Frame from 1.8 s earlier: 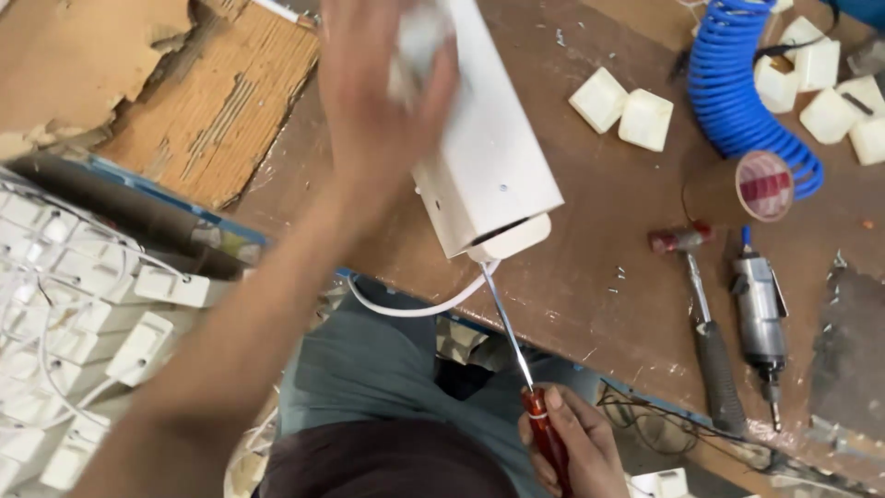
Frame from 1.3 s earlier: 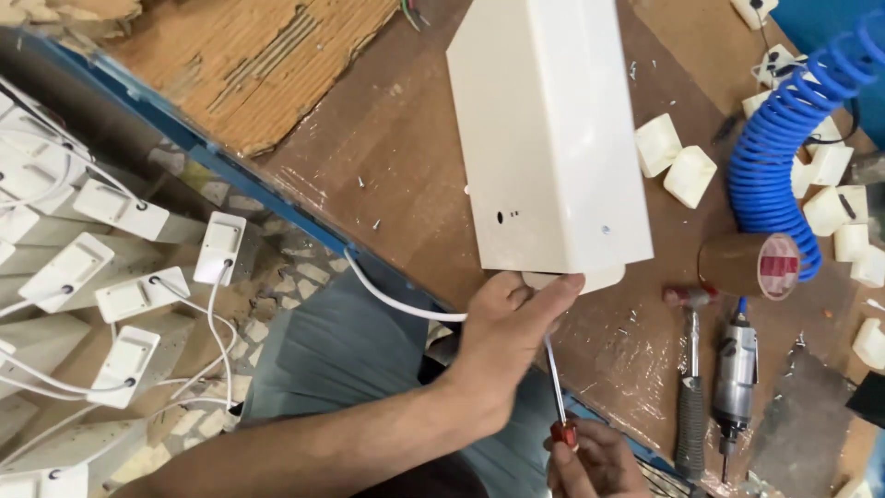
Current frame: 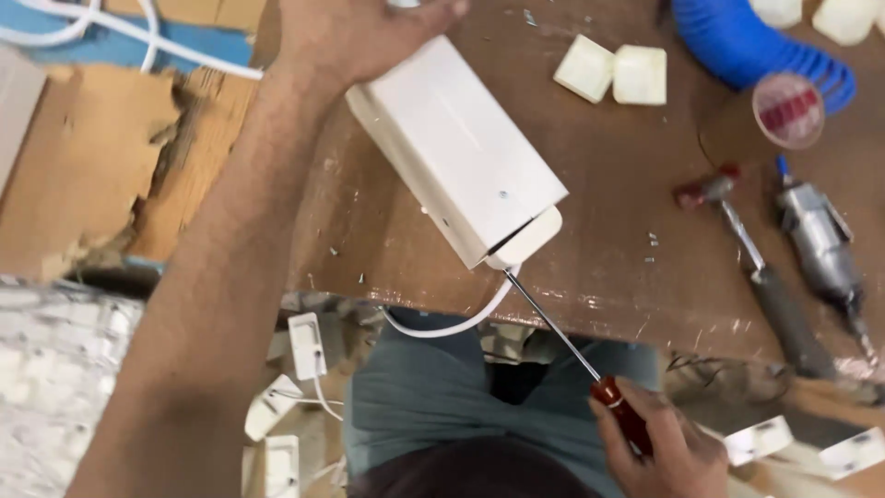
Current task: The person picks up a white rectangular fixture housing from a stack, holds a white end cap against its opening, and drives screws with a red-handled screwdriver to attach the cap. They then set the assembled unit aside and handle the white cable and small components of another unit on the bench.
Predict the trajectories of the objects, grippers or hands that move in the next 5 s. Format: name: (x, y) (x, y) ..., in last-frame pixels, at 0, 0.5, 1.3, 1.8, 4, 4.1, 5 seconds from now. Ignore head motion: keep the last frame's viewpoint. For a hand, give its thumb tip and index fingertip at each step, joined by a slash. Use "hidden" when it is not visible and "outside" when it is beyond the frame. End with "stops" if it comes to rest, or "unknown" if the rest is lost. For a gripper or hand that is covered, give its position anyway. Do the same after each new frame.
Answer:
red-handled screwdriver: (592, 372) (596, 381) (593, 373) (578, 375) (578, 372) (576, 378) (572, 378)
right hand: (603, 408)/(635, 384) (619, 412)/(612, 398) (602, 420)/(627, 389) (607, 404)/(595, 400) (581, 401)/(603, 378) (598, 395)/(606, 385) (594, 410)/(588, 395)

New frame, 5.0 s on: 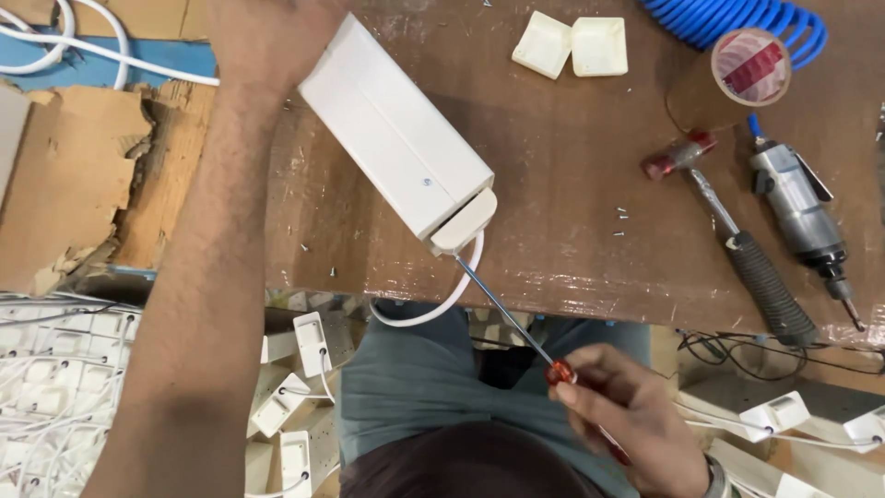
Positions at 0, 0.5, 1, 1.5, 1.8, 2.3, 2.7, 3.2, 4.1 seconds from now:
red-handled screwdriver: (545, 358) (549, 360) (545, 359) (600, 329) (597, 318) (600, 322) (604, 323) (598, 321) (606, 315)
right hand: (567, 388)/(563, 372) (579, 372)/(569, 390) (575, 359)/(559, 380) (611, 376)/(632, 341) (604, 357)/(637, 318) (626, 351)/(626, 336) (636, 354)/(632, 340) (637, 346)/(621, 357) (635, 334)/(622, 344)

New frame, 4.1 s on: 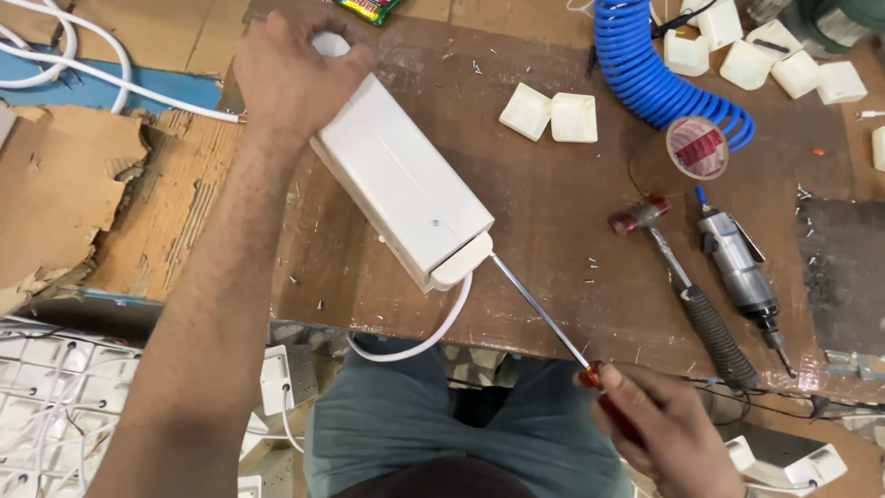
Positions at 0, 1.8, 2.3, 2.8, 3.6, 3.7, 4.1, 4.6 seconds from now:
white rectangular housing with end cap and cable: (401, 176) hidden (331, 190) (328, 181) (399, 169) (399, 173) (392, 174) (387, 165)
red-handled screwdriver: (579, 360) (600, 342) (625, 341) (607, 331) (599, 320) (598, 319) (593, 320) (552, 366)
right hand: (606, 378)/(593, 388) (633, 367)/(620, 363) (665, 358)/(633, 361) (636, 352)/(618, 349) (640, 354)/(646, 340) (640, 343)/(636, 364) (622, 352)/(615, 337) (566, 393)/(579, 374)

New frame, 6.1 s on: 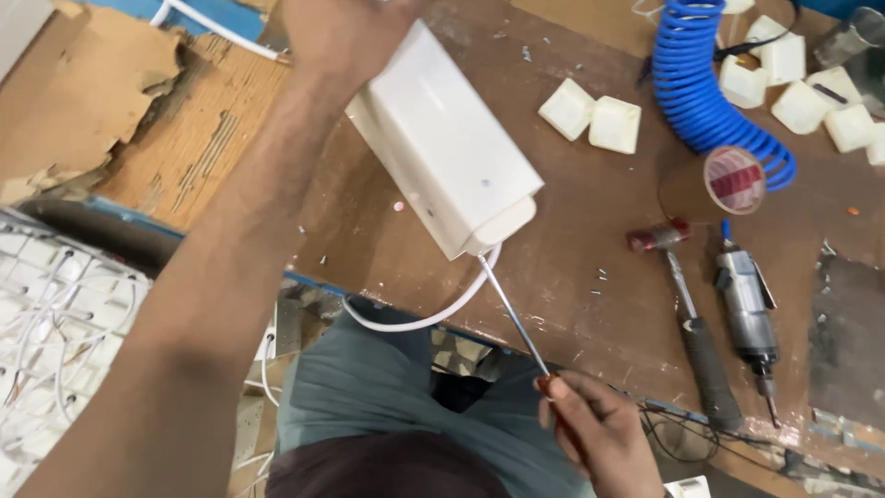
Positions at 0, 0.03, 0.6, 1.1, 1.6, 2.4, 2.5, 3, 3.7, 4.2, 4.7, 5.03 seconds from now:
red-handled screwdriver: (542, 368) (542, 367) (571, 356) (553, 365) (554, 360) (563, 363) (567, 358) (571, 361) (558, 366) stops
left hand: outside outside outside outside outside outside (405, 0)/outside (402, 6)/outside (410, 3)/outside stops
right hand: (559, 390)/(556, 382) (559, 390)/(548, 387) (565, 363)/(566, 363) (556, 391)/(576, 370) (564, 390)/(585, 366) (578, 390)/(584, 376) (580, 388)/(595, 370) (581, 390)/(595, 372) (586, 387)/(557, 398) (588, 385)/(574, 394) (584, 378)/(569, 392) (568, 390)/(591, 365)

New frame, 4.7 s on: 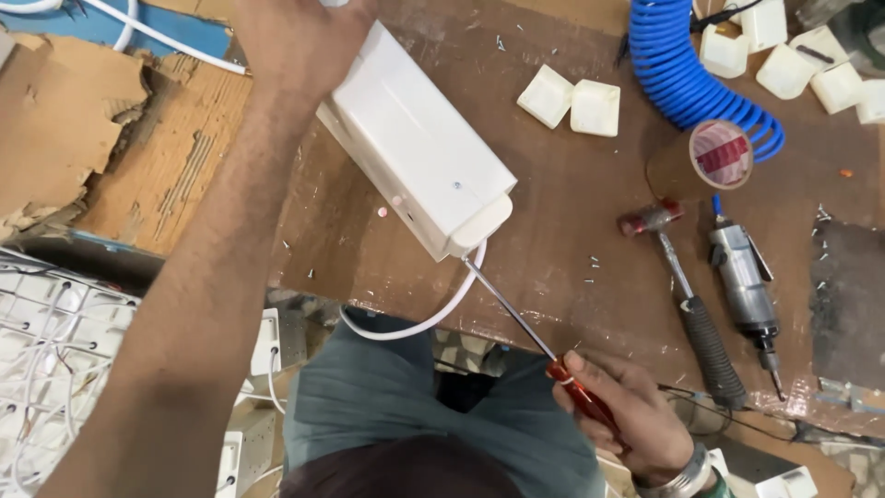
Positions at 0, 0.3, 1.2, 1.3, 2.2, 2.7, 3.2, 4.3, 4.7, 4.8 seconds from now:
white rectangular housing with end cap and cable: (415, 138) (413, 140) (412, 135) (414, 136) (412, 142) (400, 119) (404, 113) (408, 115) (393, 114) (386, 131)
red-handled screwdriver: (550, 356) (550, 355) (592, 339) (597, 335) (605, 328) (627, 310) (644, 296) (571, 269) (543, 258) (543, 258)
left hand: (368, 1)/outside outside outside outside (350, 4)/outside outside outside (405, 333)/(390, 301) (460, 319)/(451, 303) (468, 325)/(458, 305)
right hand: (575, 367)/(562, 382) (557, 381)/(579, 354) (603, 375)/(610, 349) (606, 371)/(621, 343) (603, 350)/(632, 324) unknown

